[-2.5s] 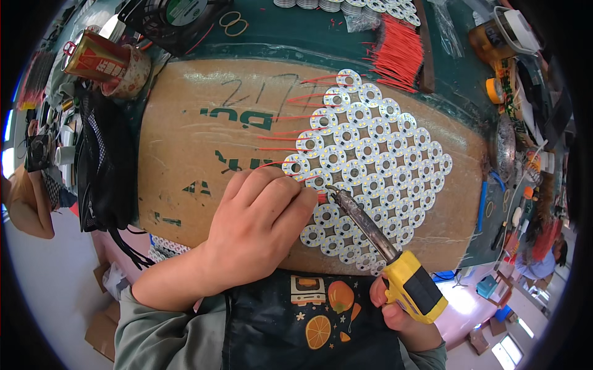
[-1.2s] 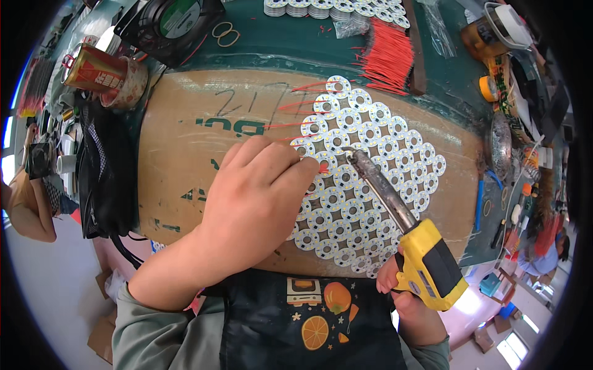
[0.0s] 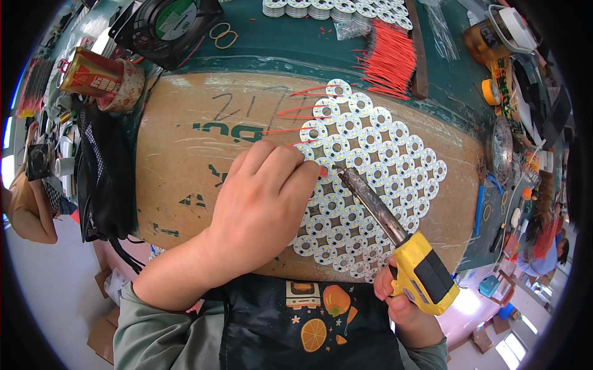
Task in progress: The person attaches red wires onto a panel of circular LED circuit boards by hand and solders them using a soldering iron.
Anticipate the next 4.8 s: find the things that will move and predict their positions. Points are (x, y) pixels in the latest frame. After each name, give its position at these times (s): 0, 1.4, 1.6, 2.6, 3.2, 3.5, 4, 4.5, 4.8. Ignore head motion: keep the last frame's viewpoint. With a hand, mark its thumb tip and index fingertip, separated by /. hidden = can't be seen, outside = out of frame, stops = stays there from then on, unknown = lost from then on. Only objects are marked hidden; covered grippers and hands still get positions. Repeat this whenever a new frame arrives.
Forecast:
yellow soldering gun: (411, 251) (431, 234) (424, 219) (418, 220) (414, 233) (412, 230) (430, 231) (438, 228) (423, 205)
small bunch of red wires: (320, 172) (330, 180) (337, 152) (333, 145) (333, 158) (333, 159) (343, 147) (353, 136) (348, 133)
left hand: (294, 183)/(312, 169) (305, 183)/(321, 173) (313, 161)/(327, 153) (314, 156)/(329, 146) (307, 170)/(328, 158) (307, 170)/(328, 159) unknown
right hand: (385, 300)/(385, 280) (400, 296)/(401, 240) (399, 286)/(398, 230) (390, 284)/(393, 233) (383, 293)/(390, 243) (381, 290)/(386, 248) (404, 289)/(401, 235) (414, 291)/(406, 231) (398, 272)/(400, 222)

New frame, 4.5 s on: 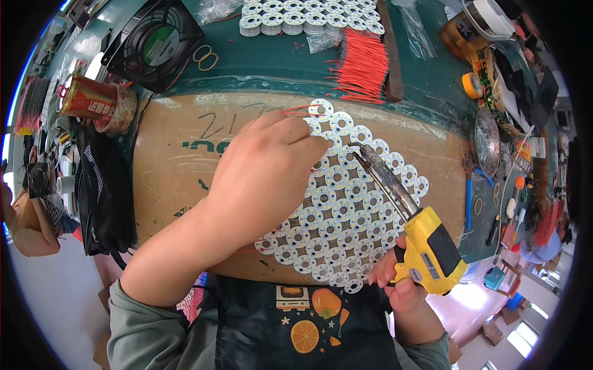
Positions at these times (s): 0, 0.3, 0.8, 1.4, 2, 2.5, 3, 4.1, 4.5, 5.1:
yellow soldering gun: (423, 226) (407, 204) (402, 203) (411, 212) (403, 216) (448, 209) (452, 200) (448, 196) (415, 193) (402, 181)
small bunch of red wires: hidden hidden hidden hidden hidden hidden (361, 70) (354, 97) (331, 123) (328, 128)
left hand: (306, 157)/(320, 149) (310, 147)/(323, 141) (309, 147)/(320, 141) (311, 149)/(321, 142) (311, 159)/(321, 149) (310, 159)/(320, 149) (344, 68)/(349, 63) (343, 97)/(348, 90) (308, 129)/(325, 117) (302, 132)/(321, 119)
right hand: (402, 289)/(392, 231) (385, 271)/(386, 223) (378, 267)/(382, 232) (386, 276)/(388, 227) (379, 275)/(384, 240) (424, 266)/(414, 217) (428, 251)/(424, 207) (424, 248)/(421, 204) (389, 258)/(398, 212) (386, 243)/(389, 209)

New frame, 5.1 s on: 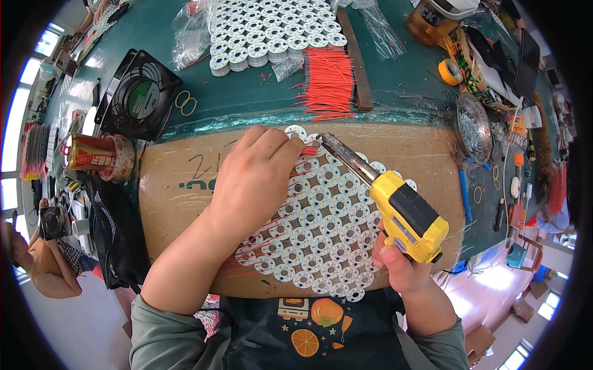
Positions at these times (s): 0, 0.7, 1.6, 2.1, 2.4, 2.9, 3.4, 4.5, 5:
yellow soldering gun: (388, 188) (397, 197) (392, 200) (399, 200) (408, 201) (405, 203) (404, 201) (417, 208) (416, 214)
small bunch of red wires: (307, 150) (307, 150) (312, 158) (312, 160) (316, 161) (331, 161) (331, 160) (334, 167) (335, 166)
left hand: (283, 158)/(298, 143) (285, 157)/(299, 142) (291, 166)/(305, 150) (291, 167)/(304, 151) (293, 165)/(308, 149) (307, 170)/(324, 154) (312, 163)/(325, 152) (311, 176)/(324, 158) (312, 177)/(326, 154)
right hand: (379, 251)/(381, 216) (382, 261)/(387, 213) (379, 261)/(383, 227) (383, 264)/(385, 218) (391, 265)/(393, 220) (390, 263)/(393, 222) (390, 261)/(392, 226) (396, 269)/(397, 228) (396, 274)/(399, 232)

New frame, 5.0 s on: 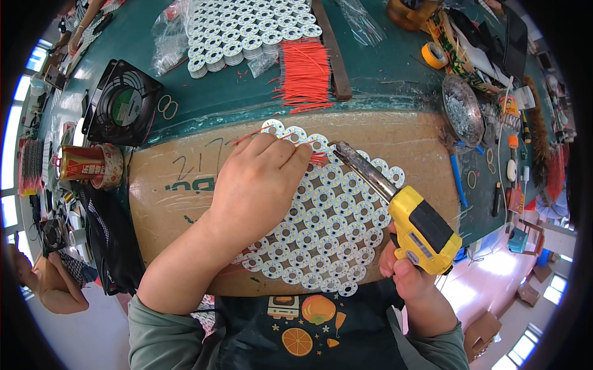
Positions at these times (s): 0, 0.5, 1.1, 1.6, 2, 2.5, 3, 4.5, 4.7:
yellow soldering gun: (406, 203) (398, 203) (402, 202) (407, 202) (396, 214) (390, 215) (400, 218) (397, 227) (403, 225)
small bunch of red wires: (316, 158) (314, 161) (314, 161) (313, 166) (302, 172) (303, 173) (304, 171) (309, 182) (309, 183)
left hand: (293, 170)/(306, 146) (293, 170)/(302, 150) (297, 169)/(301, 152) (286, 170)/(302, 153) (277, 182)/(292, 160) (279, 185)/(293, 162) (276, 184)/(294, 161) (284, 191)/(300, 172) (284, 190)/(299, 172)
right hand: (388, 266)/(390, 222) (383, 265)/(385, 223) (385, 265)/(385, 222) (388, 266)/(389, 219) (378, 278)/(381, 229) (373, 277)/(377, 241) (380, 285)/(384, 237) (379, 285)/(385, 247) (383, 289)/(385, 245)

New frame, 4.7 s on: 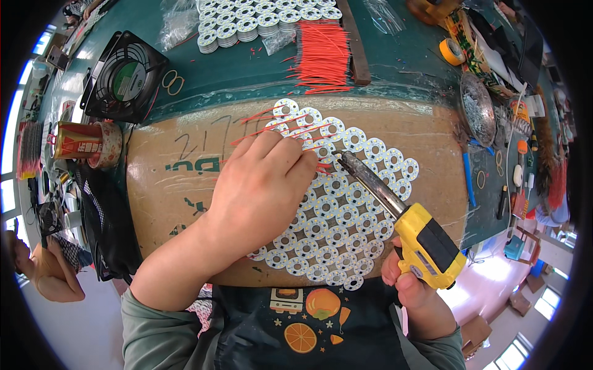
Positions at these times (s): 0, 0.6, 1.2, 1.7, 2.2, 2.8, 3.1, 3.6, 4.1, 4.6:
yellow soldering gun: (412, 220) (412, 229) (401, 234) (411, 237) (411, 243) (404, 245) (403, 245) (411, 245) (396, 236) (392, 244)
small bunch of red wires: (322, 168) (310, 185) (307, 190) (310, 188) (315, 188) (311, 197) (311, 197) (310, 195) (292, 197) (293, 198)
left hand: (294, 175)/(312, 157) (277, 195)/(299, 168) (276, 193)/(301, 176) (278, 192)/(301, 175) (286, 205)/(304, 179) (287, 207)/(303, 183) (288, 205)/(303, 183) (283, 202)/(301, 184) (266, 210)/(284, 186) (270, 209)/(285, 184)
right hand: (389, 285)/(393, 239) (390, 285)/(391, 264) (379, 286)/(382, 278) (386, 288)/(387, 280) (388, 291)/(388, 282) (382, 294)/(386, 284) (380, 293)/(385, 283) (388, 313)/(383, 247) (372, 300)/(372, 269) (368, 297)/(372, 284)

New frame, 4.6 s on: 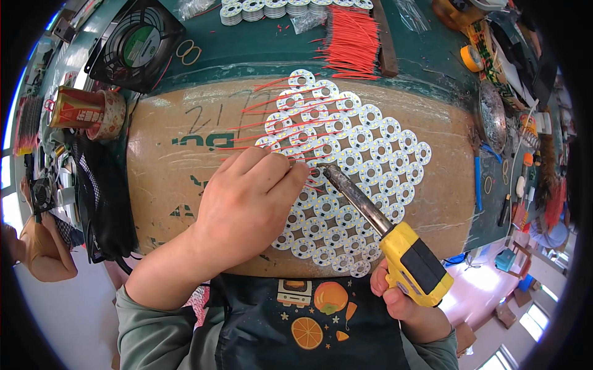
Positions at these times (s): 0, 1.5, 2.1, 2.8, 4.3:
yellow soldering gun: (399, 240) (401, 250) (412, 263) (391, 263) (393, 270)
small bunch of red wires: (309, 184) (313, 195) (311, 202) (296, 204) (301, 220)
left hand: (283, 194)/(302, 168) (292, 205)/(305, 178) (287, 211)/(305, 186) (274, 211)/(292, 191) (273, 219)/(297, 202)
right hand: (373, 292)/(376, 279) (376, 297)/(382, 292) (383, 311)/(381, 285) (366, 306)/(375, 301) (369, 309)/(374, 304)

